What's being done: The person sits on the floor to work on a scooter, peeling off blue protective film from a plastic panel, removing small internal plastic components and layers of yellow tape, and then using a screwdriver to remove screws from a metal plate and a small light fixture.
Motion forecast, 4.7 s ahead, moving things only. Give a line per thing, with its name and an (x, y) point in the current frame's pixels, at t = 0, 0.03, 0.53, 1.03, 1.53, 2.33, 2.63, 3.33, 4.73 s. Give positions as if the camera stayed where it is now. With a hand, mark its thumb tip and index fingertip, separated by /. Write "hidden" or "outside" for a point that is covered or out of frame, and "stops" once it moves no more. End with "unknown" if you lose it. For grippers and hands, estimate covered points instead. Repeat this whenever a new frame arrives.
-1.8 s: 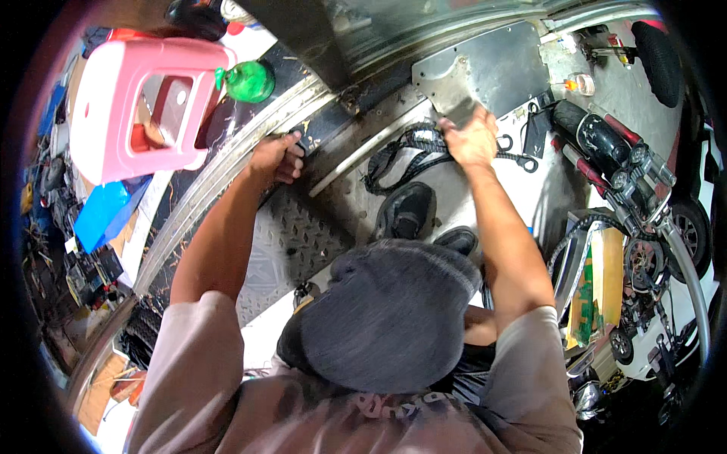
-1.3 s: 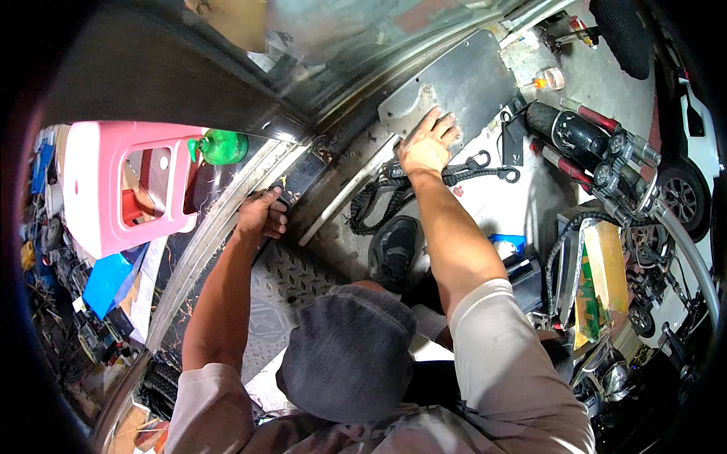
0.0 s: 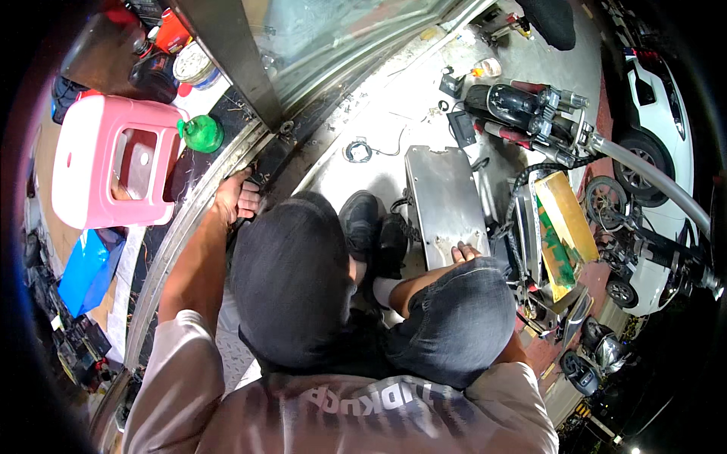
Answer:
small metal screws: hidden hidden hidden hidden (430, 114) (449, 113) (446, 112) (443, 113) (437, 116)
right hand: (456, 266)/(455, 249) (454, 265)/(454, 248) (447, 246)/(447, 235) (432, 127)/(438, 122) (427, 116)/(428, 111) (453, 119)/(451, 109) (452, 117)/(448, 107) (452, 119)/(446, 109) (435, 121)/(435, 114)

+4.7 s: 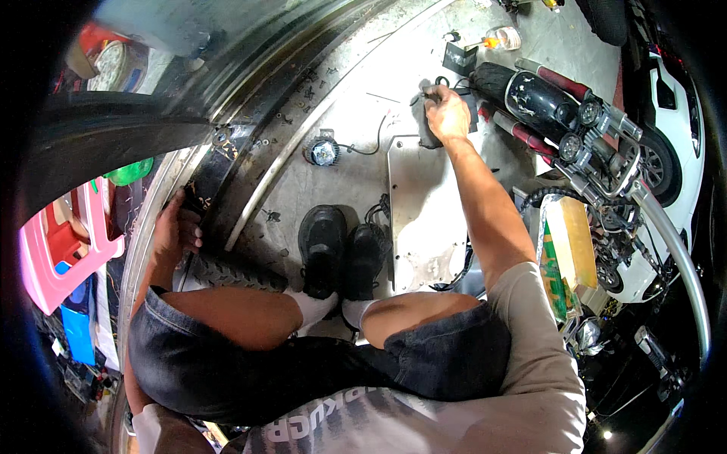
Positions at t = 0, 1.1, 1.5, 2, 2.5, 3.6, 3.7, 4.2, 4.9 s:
small metal screws: (433, 96) (387, 123) (353, 67) (318, 84) (310, 89) (317, 92) (320, 98) (372, 132) (379, 137)
left hand: (179, 189)/(195, 219) (181, 186)/(199, 217) (183, 185)/(202, 215) (183, 185)/(202, 217) (182, 185)/(201, 217) (181, 185)/(200, 217) (181, 184)/(200, 216) (178, 174)/(188, 206) (182, 171)/(203, 199)
right hand: (430, 103)/(431, 93) (390, 113)/(383, 117) (351, 69)/(358, 64) (308, 93)/(330, 68) (298, 99)/(317, 83) (313, 86)/(315, 88) (323, 87)/(322, 92) (393, 99)/(378, 115) (599, 211)/(576, 210)

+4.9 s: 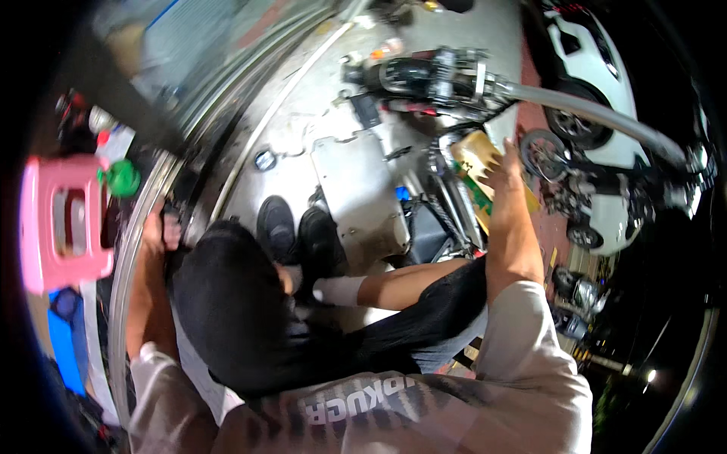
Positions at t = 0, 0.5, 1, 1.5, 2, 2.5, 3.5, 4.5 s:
small metal screws: (298, 135) (304, 141) (249, 125) (248, 128) (248, 125) (264, 119) hidden (238, 149)
right hand: (505, 139)/(488, 150) (297, 143)/(303, 138) (252, 136)/(251, 122) (249, 136)/(251, 127) (247, 133)/(252, 125) (258, 122)/(266, 119) (381, 133)/(381, 135) (231, 161)/(240, 141)

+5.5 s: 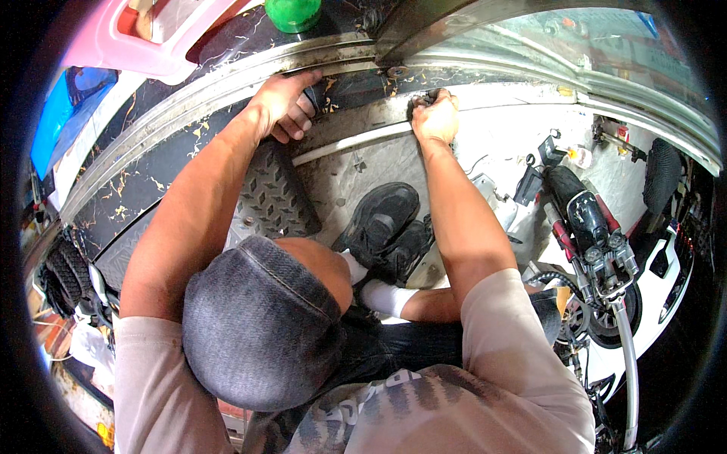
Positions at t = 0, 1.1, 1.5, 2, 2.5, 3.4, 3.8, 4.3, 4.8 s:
small metal screws: (426, 101) (420, 100) (422, 98) (421, 95) (423, 94) (430, 95) (473, 130) hidden hidden
right hand: (419, 103)/(434, 96) (414, 100)/(434, 97) (415, 100)/(435, 96) (417, 96)/(431, 96) (418, 94)/(427, 94) (424, 95)/(426, 90) (469, 127)/(473, 127) (566, 303)/(568, 302) (517, 230)/(517, 232)

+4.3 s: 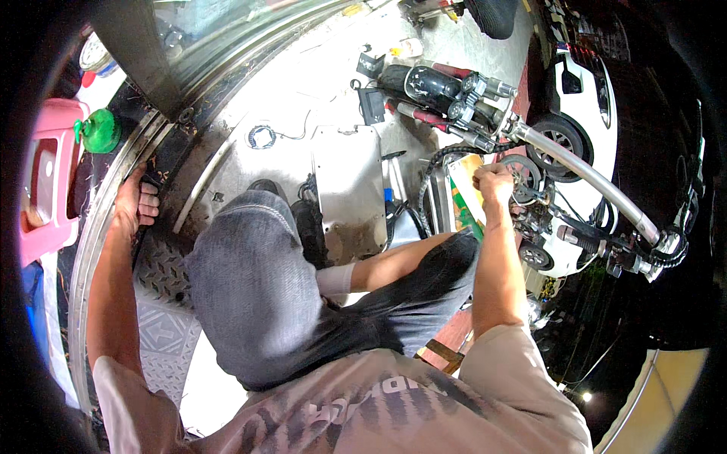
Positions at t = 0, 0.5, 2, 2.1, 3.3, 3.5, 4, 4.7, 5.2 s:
left hand: (142, 161)/(154, 191) (145, 162)/(158, 191) (147, 159)/(161, 190) (147, 159)/(161, 190) (142, 163)/(153, 193) (141, 159)/(153, 190) (150, 158)/(162, 186) (147, 161)/(160, 189) (150, 181)/(157, 194)
right hand: (476, 168)/(479, 166) (371, 145)/(376, 147) (229, 130)/(234, 116) (229, 130)/(234, 115) (426, 141)/(428, 143) (489, 174)/(488, 175) (460, 148)/(459, 154) (445, 154)/(447, 158) (512, 284)/(508, 292)

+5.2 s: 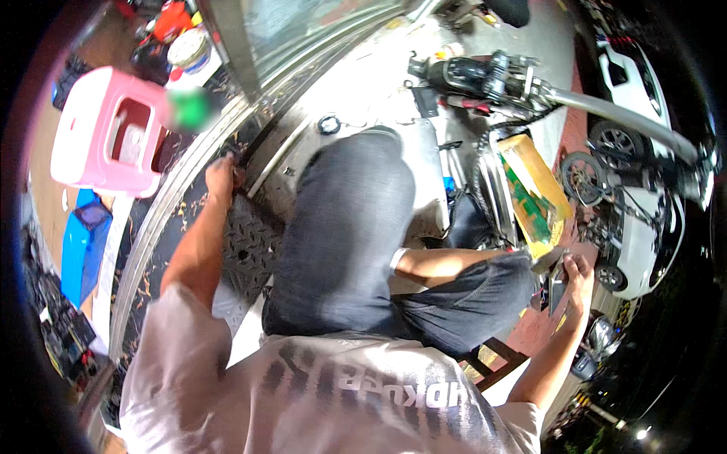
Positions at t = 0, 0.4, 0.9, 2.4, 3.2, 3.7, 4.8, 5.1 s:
grey metal deck plate: (423, 165) (423, 165) (423, 165) (498, 241) (545, 192) (532, 200) stops
black pouch bag with strap: (467, 222) (467, 222) (467, 222) (467, 222) (467, 222) (467, 222) (457, 231) (438, 222)
left hand: (230, 152)/(236, 164) (235, 219)/(239, 233) (210, 282)/(215, 292) (200, 264)/(202, 270) (198, 273)/(198, 276) (187, 248)/(187, 248) (186, 247)/(186, 242) (184, 234)/(184, 229)
right hand: (570, 257)/(567, 267) (494, 275)/(490, 271) (413, 247)/(409, 250) (528, 294)/(524, 291) (573, 235)/(566, 231) (558, 274)/(554, 271) (485, 242)/(476, 243) (446, 250)/(452, 264)

